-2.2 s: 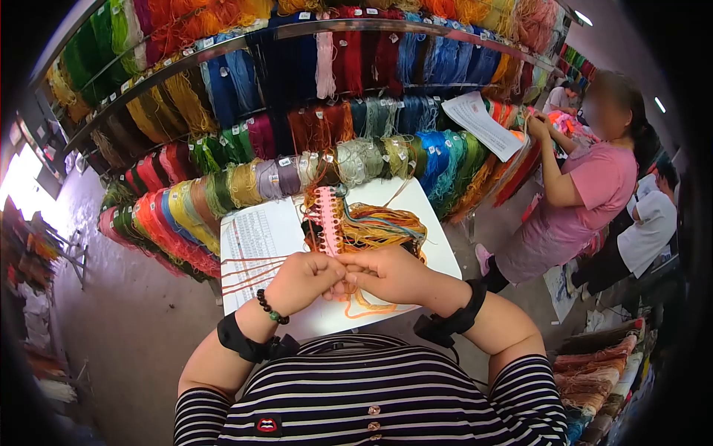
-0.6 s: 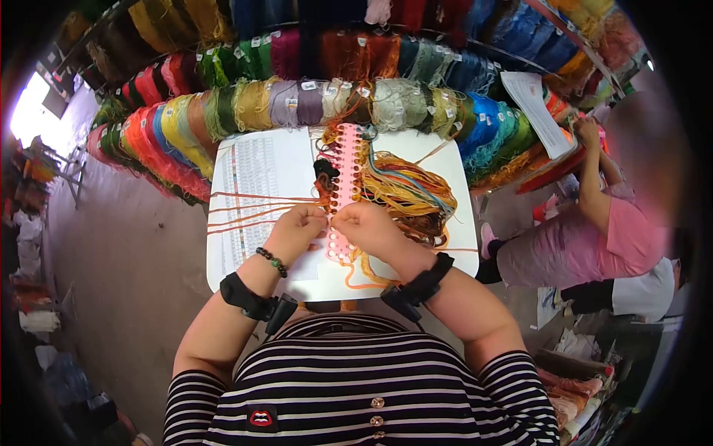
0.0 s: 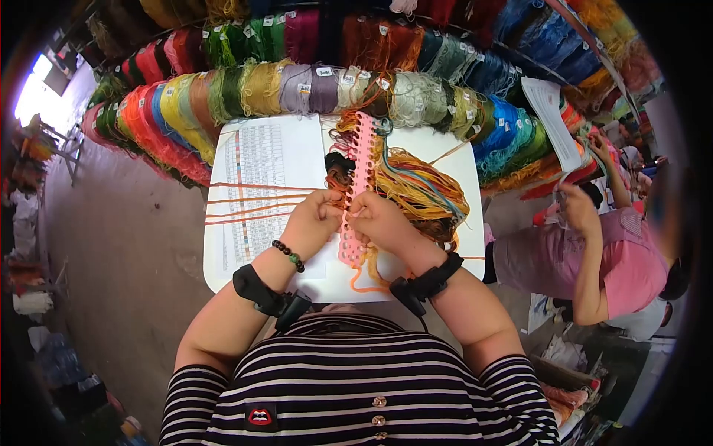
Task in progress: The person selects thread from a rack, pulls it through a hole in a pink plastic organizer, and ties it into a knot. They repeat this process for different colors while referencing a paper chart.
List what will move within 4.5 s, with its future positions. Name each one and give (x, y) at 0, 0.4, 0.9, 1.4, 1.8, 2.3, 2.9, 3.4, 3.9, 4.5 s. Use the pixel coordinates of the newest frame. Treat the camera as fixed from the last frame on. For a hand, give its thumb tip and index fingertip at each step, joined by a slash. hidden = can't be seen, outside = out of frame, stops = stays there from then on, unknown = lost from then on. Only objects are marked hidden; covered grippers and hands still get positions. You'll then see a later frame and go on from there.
rust-orange thread strand: (345, 213) (346, 212) (345, 215) (339, 212) (339, 217) (332, 218) (331, 209) (214, 211) (274, 225) (274, 225)
left hand: (338, 220)/(339, 199) (340, 222)/(340, 198) (341, 221)/(339, 198) (335, 216)/(333, 193) (328, 210)/(329, 193) (318, 210)/(322, 194) (314, 201)/(316, 190) (108, 204)/(118, 194) (200, 234)/(212, 229) (249, 225)/(258, 222)
right hand: (350, 220)/(354, 215) (352, 219)/(355, 213) (351, 217)/(358, 214) (356, 217)/(359, 215) (358, 218)/(360, 214) (358, 218)/(359, 214) (354, 215)/(355, 217) (353, 217)/(354, 217) (362, 213)/(357, 212) (416, 116)/(410, 120)

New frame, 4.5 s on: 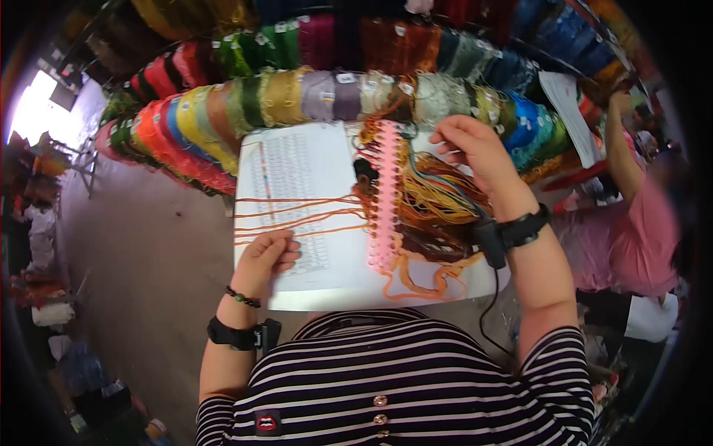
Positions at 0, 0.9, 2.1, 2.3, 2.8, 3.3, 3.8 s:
right hand: (445, 125)/(438, 129) (423, 143)/(416, 148) (407, 103)/(400, 104) (404, 54)/(400, 54) (398, 52)/(398, 51) (410, 37)/(411, 36) (387, 42)/(388, 36)

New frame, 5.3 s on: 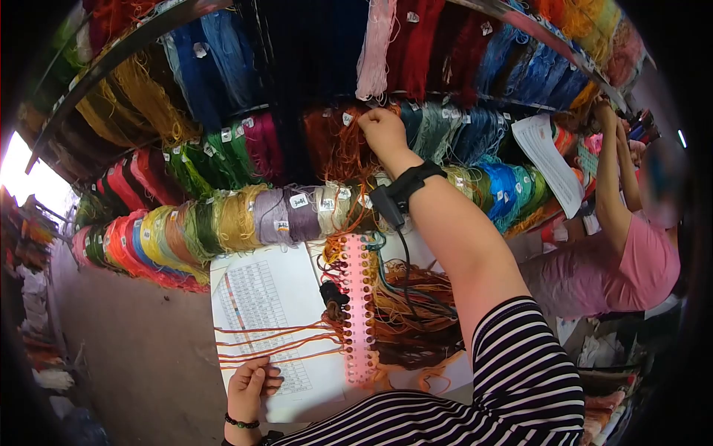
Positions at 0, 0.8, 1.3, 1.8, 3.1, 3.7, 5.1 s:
rust-orange thread strand: hidden hidden hidden (370, 129) (378, 156) (368, 414) (449, 436)
right hand: (361, 119)/(363, 121) (360, 118)/(358, 121) (366, 124)/(365, 126) (372, 125)/(378, 116) (382, 142)/(381, 146) (387, 440)/(389, 433) outside

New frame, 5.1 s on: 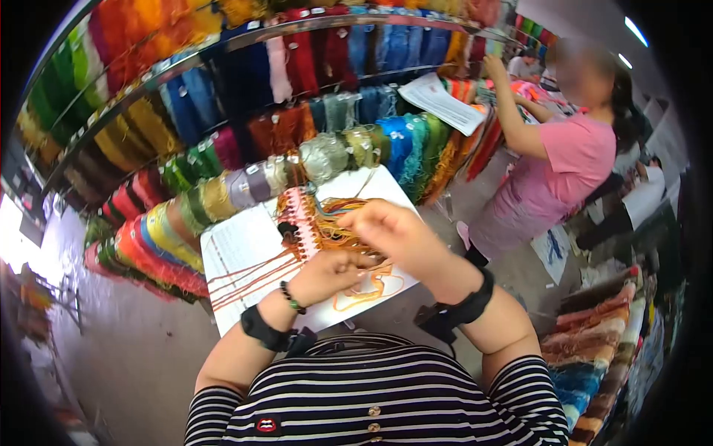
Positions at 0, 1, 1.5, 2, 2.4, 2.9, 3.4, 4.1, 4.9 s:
rust-orange thread strand: (359, 243) (454, 227) (422, 260) (461, 293) (464, 288) (496, 219) (444, 204) (410, 118) (420, 238)
left hand: (360, 272)/(367, 268) (291, 243)/(295, 241) (298, 207)/(289, 204) (270, 126)/(274, 131) (281, 119)/(282, 111) (285, 144)/(283, 140) (437, 195)/(443, 169) (323, 222)/(330, 229) (305, 283)/(311, 285)
right hand: (362, 227)/(358, 227) (648, 177)/(649, 168) (571, 244)/(566, 246) (515, 262)/(512, 265) (492, 271)/(489, 274) (506, 199)/(504, 196) (459, 183)/(457, 187) outside/(561, 8) (528, 91)/(527, 82)

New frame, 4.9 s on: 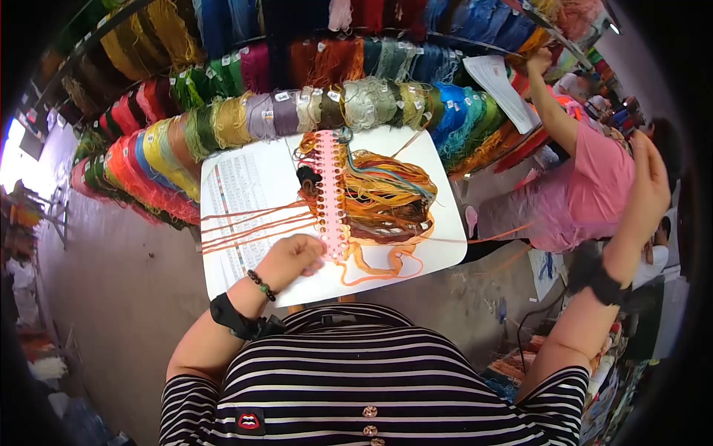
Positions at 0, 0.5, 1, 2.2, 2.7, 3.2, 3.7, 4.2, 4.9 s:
rust-orange thread strand: (474, 240) (322, 229) (326, 225) (280, 223) (250, 249) (261, 246) stops
left hand: (319, 247)/(325, 250) (314, 226)/(314, 219) (320, 222)/(317, 206) (238, 208)/(249, 206) (171, 278)/(174, 280) (231, 414)/(275, 409) outside outside (235, 236)/(247, 233)
right hand: (630, 142)/(629, 131) (328, 220)/(330, 231) (334, 215)/(336, 227) (334, 218)/(332, 215) (331, 218)/(332, 216) (328, 217)/(329, 217) (329, 216)/(328, 217) (327, 221)/(326, 220) (336, 76)/(334, 80)

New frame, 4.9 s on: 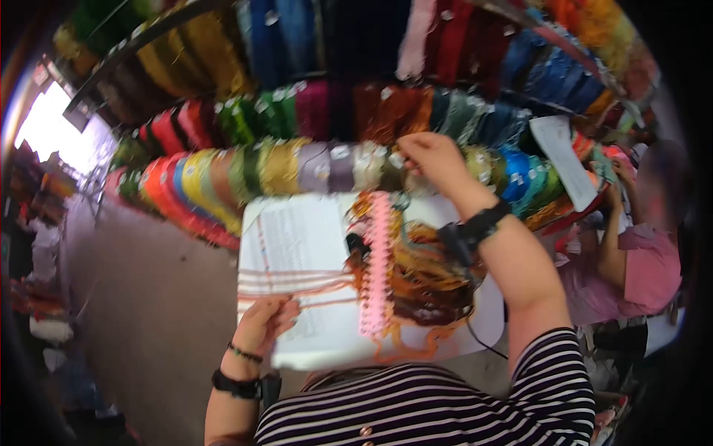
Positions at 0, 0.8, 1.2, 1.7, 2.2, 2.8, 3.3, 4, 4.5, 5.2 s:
light orange thread strand: hidden (428, 107) (432, 114) (470, 170) (456, 263) (424, 364) (414, 357) (378, 321) (366, 304) (369, 301)
left hand: (275, 302)/(287, 298) (273, 299)/(284, 300) (272, 298)/(284, 300) (276, 300)/(287, 302) (323, 303)/(335, 302) (422, 371)/(438, 342) (405, 361)/(413, 352) (370, 322)/(370, 317) (359, 307)/(358, 296) (360, 302)/(362, 283)
right hand: (404, 143)/(400, 145) (431, 102)/(433, 102) (440, 105)/(441, 107) (508, 212)/(504, 218) (571, 398)/(568, 397) (433, 374)/(433, 367) (422, 350)/(420, 347) (382, 325)/(373, 330) (375, 308)/(380, 312) (372, 311)/(375, 315)

